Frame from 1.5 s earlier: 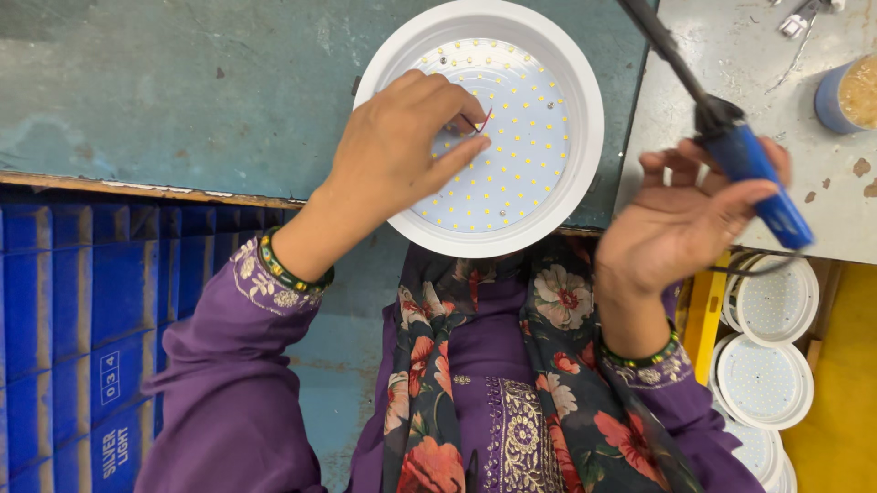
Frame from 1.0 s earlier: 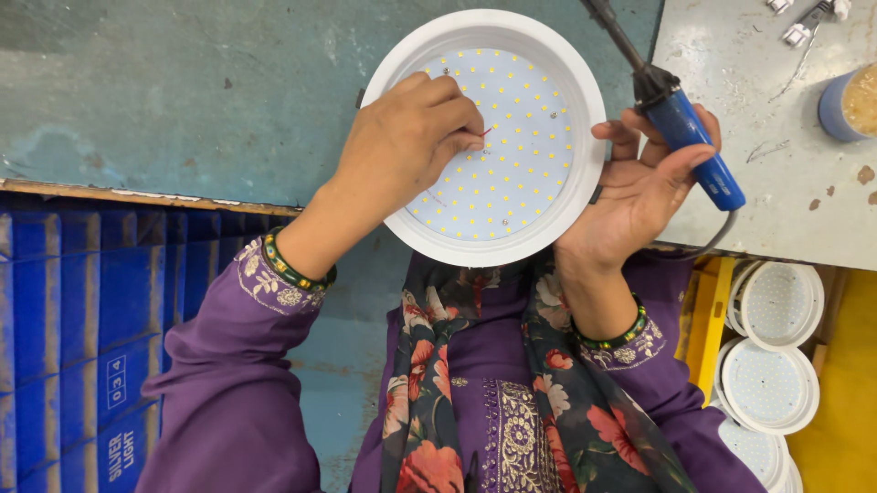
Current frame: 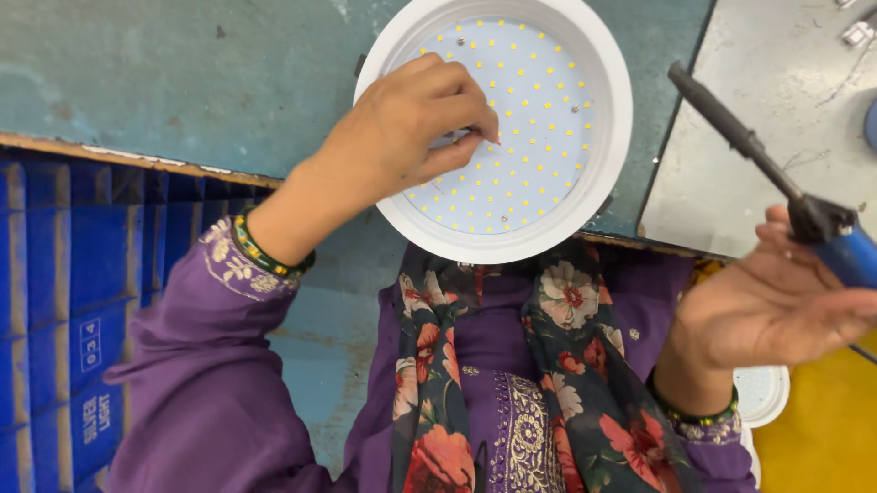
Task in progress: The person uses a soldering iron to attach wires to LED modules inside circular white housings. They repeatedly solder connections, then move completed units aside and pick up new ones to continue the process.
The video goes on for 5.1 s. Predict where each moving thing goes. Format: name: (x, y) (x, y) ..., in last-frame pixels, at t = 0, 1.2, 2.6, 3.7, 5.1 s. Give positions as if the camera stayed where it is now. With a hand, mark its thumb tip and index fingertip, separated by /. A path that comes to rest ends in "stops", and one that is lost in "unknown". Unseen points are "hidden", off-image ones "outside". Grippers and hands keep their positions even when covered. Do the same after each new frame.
blue soldering iron: (819, 219) (640, 224) (621, 235) (599, 219) outside
round white LED housing: (493, 126) (477, 126) (477, 126) (477, 126) (445, 116)
left hand: (473, 145)/(483, 137) (454, 132)/(449, 132) (450, 135)/(446, 131) (457, 138)/(447, 138) (512, 273)/(515, 178)
right hand: (865, 311)/(838, 251) (702, 297)/(731, 244) (678, 325)/(712, 264) (649, 286)/(695, 240) outside/(870, 296)

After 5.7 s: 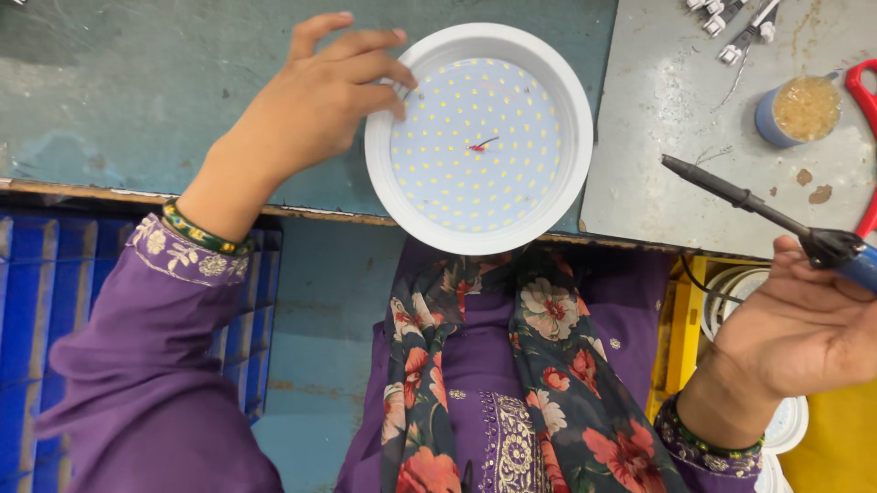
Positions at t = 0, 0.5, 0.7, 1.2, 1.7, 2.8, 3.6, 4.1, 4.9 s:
blue soldering iron: (828, 248) (824, 238) (817, 234) (815, 236) (729, 232) (639, 252) (619, 242) (610, 240) (602, 242)
left hand: (369, 98)/(388, 114) (470, 151)/(455, 140) (460, 142)/(458, 131) (471, 147)/(467, 132) (465, 160)/(467, 153) (457, 172)/(458, 168) (452, 168)/(462, 160) (453, 171)/(456, 166) (454, 180)/(458, 170)
right hand: outside/(816, 284) outside/(808, 276) outside/(808, 277) (876, 308)/(801, 276) (809, 298)/(754, 253) (704, 300)/(717, 263) (672, 291)/(698, 257) (667, 288)/(692, 253) (655, 298)/(681, 261)

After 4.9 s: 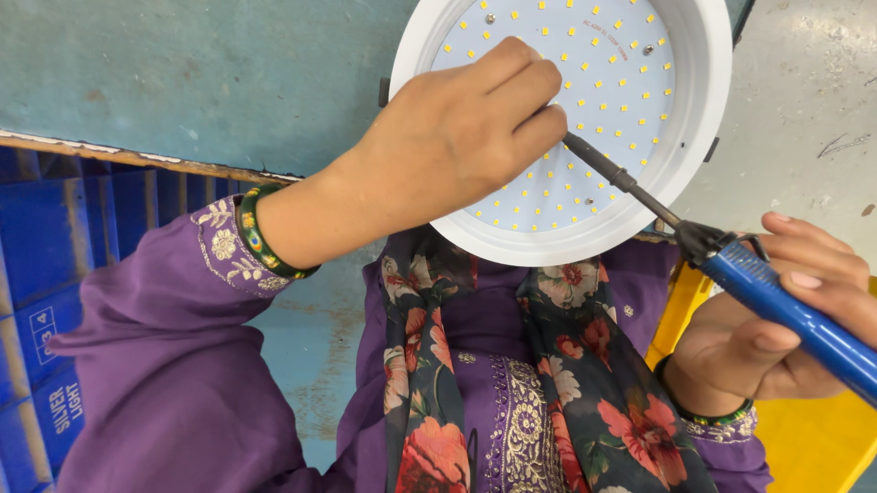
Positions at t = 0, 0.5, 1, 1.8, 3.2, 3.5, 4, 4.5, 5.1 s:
blue soldering iron: (700, 244) (689, 244) (698, 248) outside outside outside outside outside outside
round white LED housing: (562, 99) (562, 99) (562, 99) (549, 79) outside stops
round white LED housing: hidden hidden hidden hidden outside outside outside (613, 51) (613, 51)
left hand: (514, 131)/(525, 119) (513, 136)/(518, 123) (517, 141)/(522, 125) (449, 196)/(482, 187) outside outside (463, 125)/(514, 115) (554, 108)/(565, 50) (607, 51)/(620, 39)
right hand: (777, 336)/(803, 284) (745, 336)/(790, 292) (765, 344)/(806, 296) outside outside outside outside outside/(859, 332) outside

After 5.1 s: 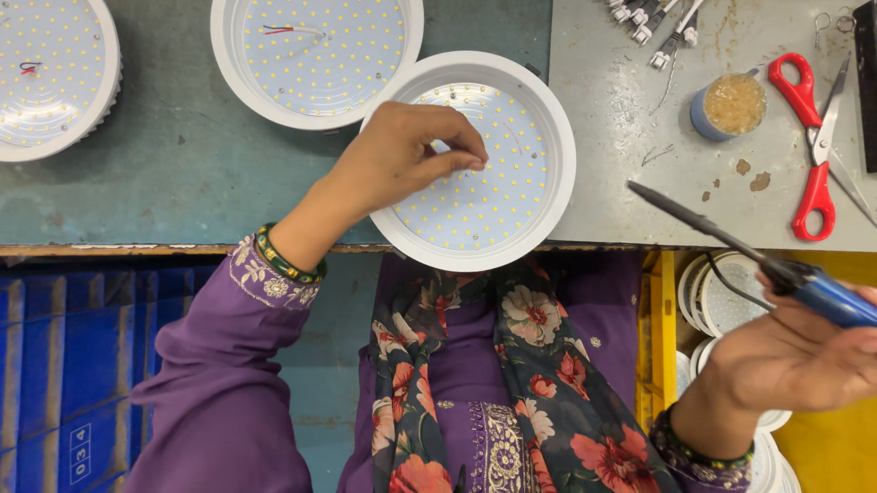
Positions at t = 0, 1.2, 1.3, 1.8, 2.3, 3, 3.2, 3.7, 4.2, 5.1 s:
blue soldering iron: (787, 275) (576, 123) (576, 125) (577, 141) (576, 146) (579, 147) (580, 147) (577, 147) (582, 146) (634, 107)
left hand: (472, 164)/(476, 157) (454, 125)/(462, 141) (456, 138)/(463, 138) (469, 164)/(467, 157) (481, 175)/(473, 152) (455, 142)/(456, 133) (464, 182)/(462, 170) (451, 178)/(437, 165) (447, 165)/(465, 146) (470, 178)/(472, 164)
right hand: (873, 349)/(831, 298) (584, 154)/(614, 137) (589, 154)/(617, 138) (591, 168)/(625, 142) (595, 173)/(627, 148) (599, 174)/(627, 151) (599, 174)/(625, 152) (596, 177)/(627, 153) (603, 172)/(632, 148) (680, 168)/(669, 136)

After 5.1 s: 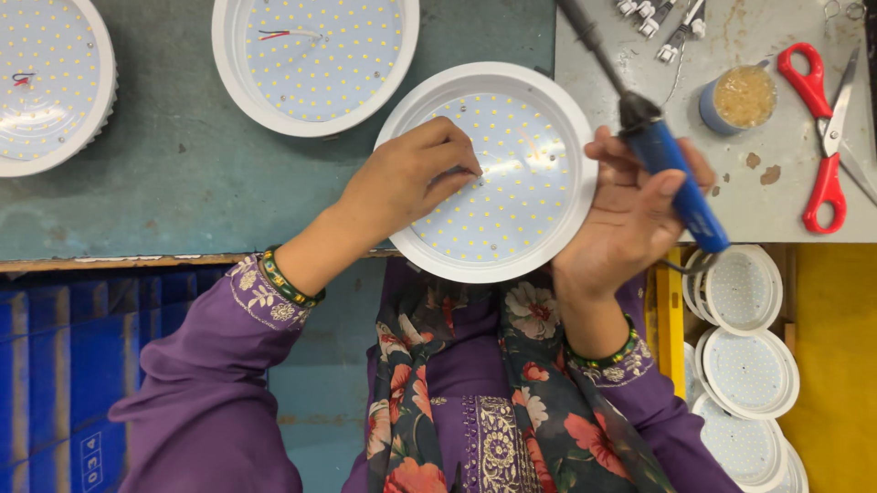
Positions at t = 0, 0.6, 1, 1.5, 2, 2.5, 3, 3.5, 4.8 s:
blue soldering iron: (640, 115) (648, 129) (649, 176) (655, 178) (646, 184) (616, 188) (648, 188) (659, 182) (615, 266)
round white LED housing: (486, 173) (487, 173) (480, 189) stops
left hand: (475, 183)/(477, 170) (464, 184)/(479, 166) (457, 195)/(469, 188) (452, 181)/(464, 168) (457, 190)/(456, 179) (468, 192)/(472, 177) (466, 203)/(469, 190) (474, 196)/(480, 188) (467, 210)/(465, 203)
right hand: (686, 177)/(675, 143) (684, 197)/(689, 156) (689, 234)/(687, 202) (698, 238)/(690, 205) (690, 234)/(686, 207) (667, 237)/(667, 210) (717, 218)/(710, 189) (721, 224)/(719, 193) (686, 325)/(705, 274)

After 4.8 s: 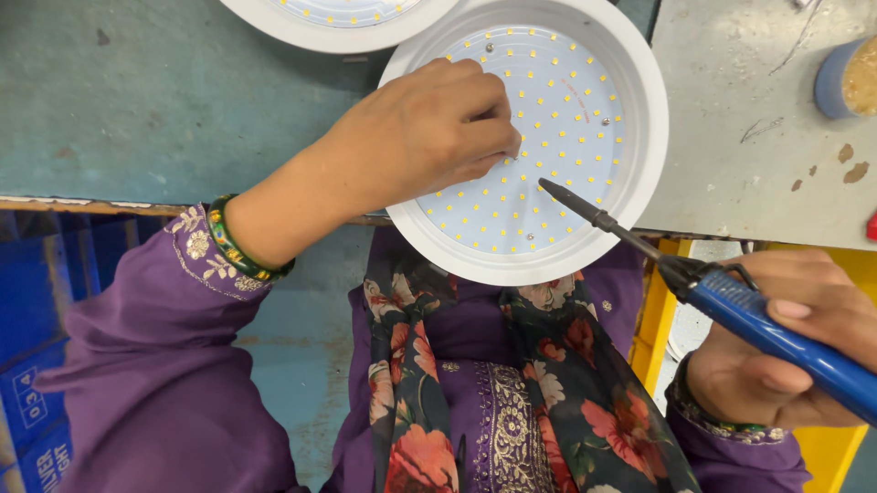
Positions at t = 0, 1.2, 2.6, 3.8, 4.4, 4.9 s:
blue soldering iron: (684, 275) (643, 258) (639, 256) (643, 261) (733, 271) outside
left hand: (495, 160)/(496, 152) (494, 165)/(488, 159) (498, 156)/(487, 152) (505, 162)/(487, 155) (499, 162)/(492, 151) (606, 91)/(638, 33)
right hand: (781, 383)/(797, 308) (712, 346)/(742, 286) (705, 350)/(745, 286) (710, 350)/(743, 290) (861, 371)/(842, 311) outside

